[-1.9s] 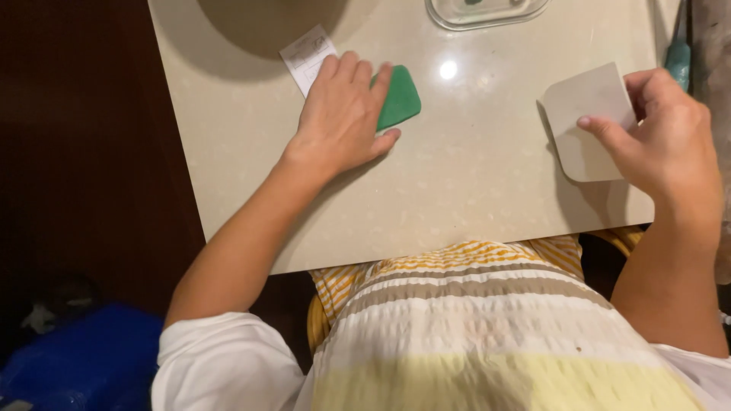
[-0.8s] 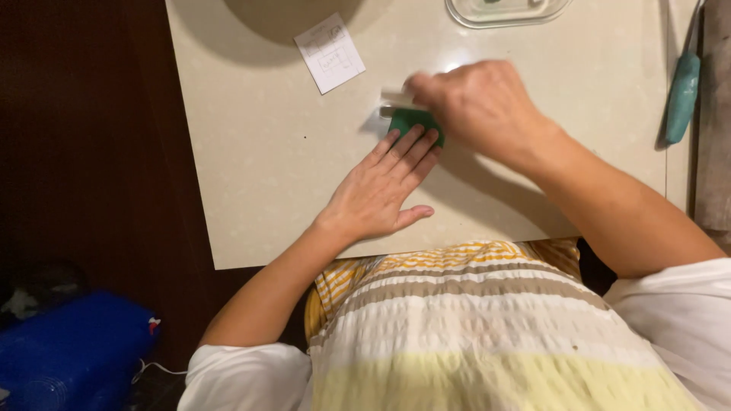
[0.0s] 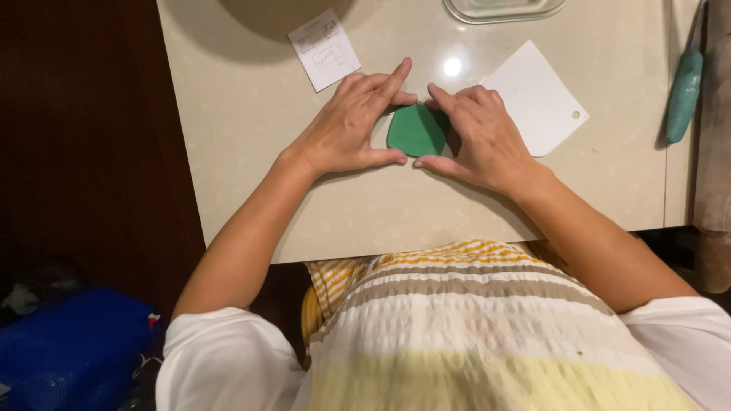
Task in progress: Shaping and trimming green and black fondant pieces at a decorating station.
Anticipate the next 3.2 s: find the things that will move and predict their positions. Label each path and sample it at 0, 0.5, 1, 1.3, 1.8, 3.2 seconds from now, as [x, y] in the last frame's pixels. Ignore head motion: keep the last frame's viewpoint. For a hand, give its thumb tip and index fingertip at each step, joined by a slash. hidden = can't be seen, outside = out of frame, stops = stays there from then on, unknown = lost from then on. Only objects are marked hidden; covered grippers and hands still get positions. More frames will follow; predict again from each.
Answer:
green fondant square: [417, 130] [424, 133] [432, 109] [431, 107] [423, 79] [452, 63]
white plastic scraper: [535, 98] [526, 97] [505, 66] [467, 56] [581, 97] [581, 97]
left hand: [400, 165]/[408, 57] [399, 175]/[407, 69] [440, 163]/[438, 108] [440, 174]/[439, 115] [401, 95]/[428, 14] [455, 111]/[460, 47]
right hand: [422, 168]/[434, 84] [480, 165]/[530, 63] [514, 73]/[536, 52] [472, 92]/[473, 72] [595, 106]/[633, 68] outside

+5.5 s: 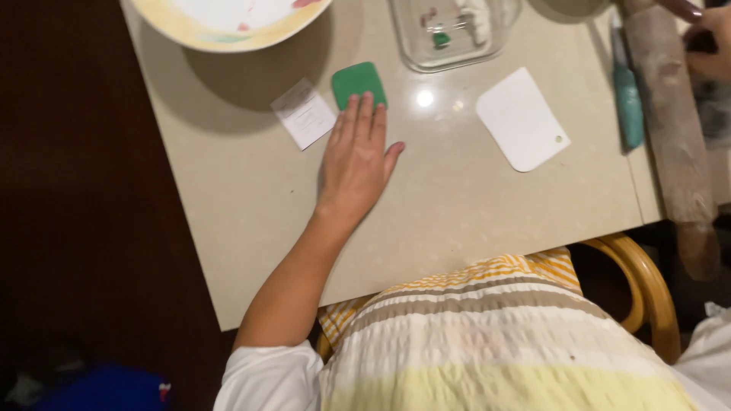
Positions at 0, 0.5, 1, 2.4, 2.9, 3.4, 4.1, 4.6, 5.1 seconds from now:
black fondant lump: hidden hidden [680, 51] [414, 179] [421, 170] [424, 171] [418, 176] [409, 184] [396, 197]
left hand: [399, 144]/[376, 104] [386, 160]/[361, 122] [382, 158]/[362, 121] [429, 191]/[425, 170] [432, 187]/[426, 150] [423, 198]/[425, 148] [409, 183]/[408, 166] [454, 229]/[439, 140] [451, 206]/[432, 118]

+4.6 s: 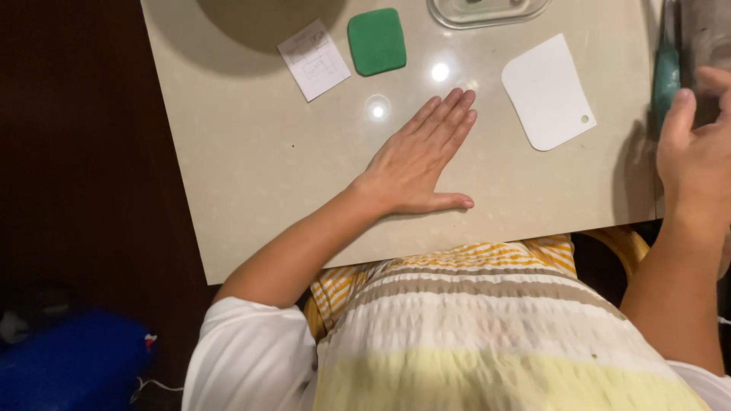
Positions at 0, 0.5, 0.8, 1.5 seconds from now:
left hand: [473, 204]/[473, 106] [475, 177]/[471, 79] [450, 169]/[445, 85] [426, 165]/[426, 92]
right hand: [677, 106]/[696, 83] [667, 107]/[722, 98] [676, 114]/[684, 114] [667, 121]/[698, 127]

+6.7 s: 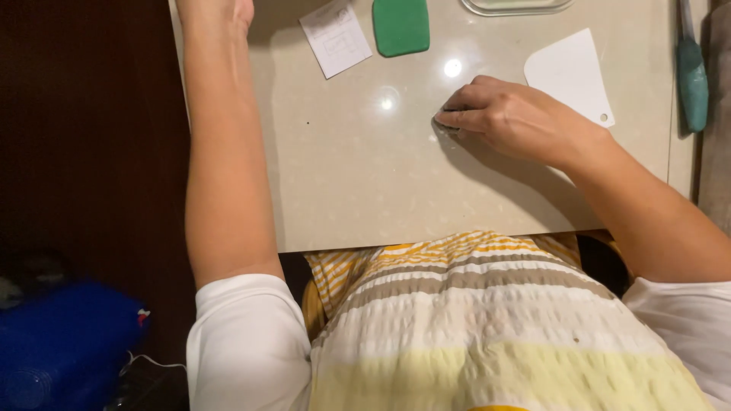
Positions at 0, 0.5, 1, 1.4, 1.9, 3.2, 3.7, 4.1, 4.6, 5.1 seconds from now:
black fondant lump: [443, 120] [446, 119] [447, 123] [448, 116] [455, 115] [463, 123] [446, 132] [450, 126] [461, 134] [458, 146]
right hand: [474, 131]/[444, 117] [457, 117]/[452, 110] [475, 130]/[455, 116] [464, 116]/[454, 103] [468, 114]/[466, 105] [485, 133]/[483, 106] [458, 143]/[465, 131] [461, 130]/[462, 116] [479, 148]/[474, 128] [469, 146]/[466, 134]

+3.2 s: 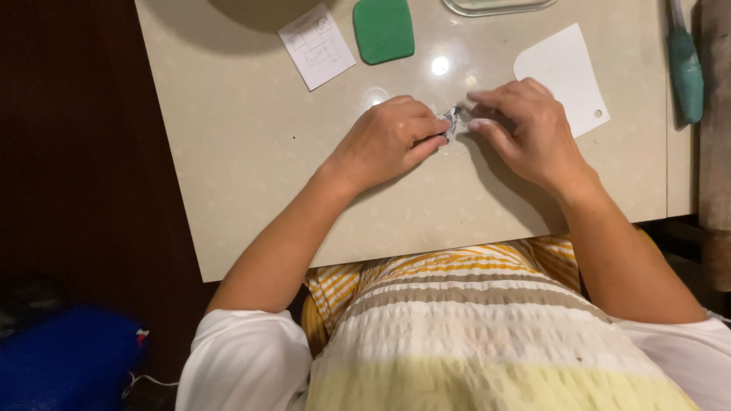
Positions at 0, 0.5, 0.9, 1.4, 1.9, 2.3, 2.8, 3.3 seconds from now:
black fondant lump: [451, 123] [435, 133] [439, 127] [450, 134] [447, 147] [454, 139] [454, 127] [452, 128]
left hand: [441, 148]/[443, 134] [438, 142]/[442, 119] [435, 140]/[430, 118] [441, 143]/[444, 128] [442, 151]/[447, 132] [446, 159]/[440, 132] [443, 143]/[440, 117] [441, 138]/[444, 125]
right hand: [474, 132]/[470, 105] [448, 143]/[454, 131] [450, 130]/[450, 116] [469, 147]/[463, 128] [459, 146]/[455, 134] [454, 141]/[464, 127] [462, 147]/[451, 126] [465, 136]/[462, 121]

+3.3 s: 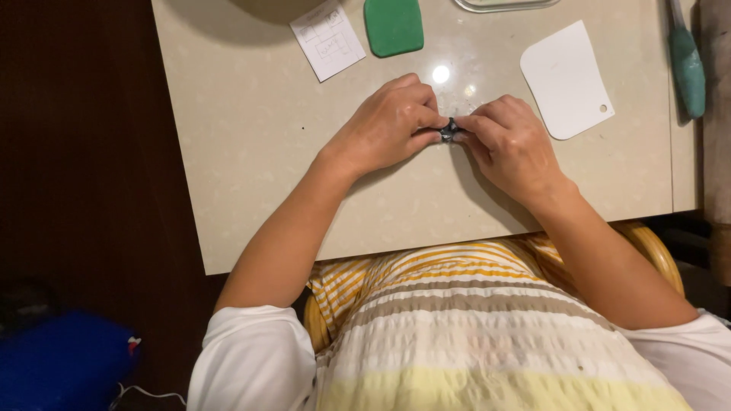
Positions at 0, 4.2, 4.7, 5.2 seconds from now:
black fondant lump: [449, 130] [455, 172] stops
left hand: [438, 140]/[441, 127] [444, 190]/[447, 146] [452, 193]/[457, 149] [448, 200]/[460, 151]

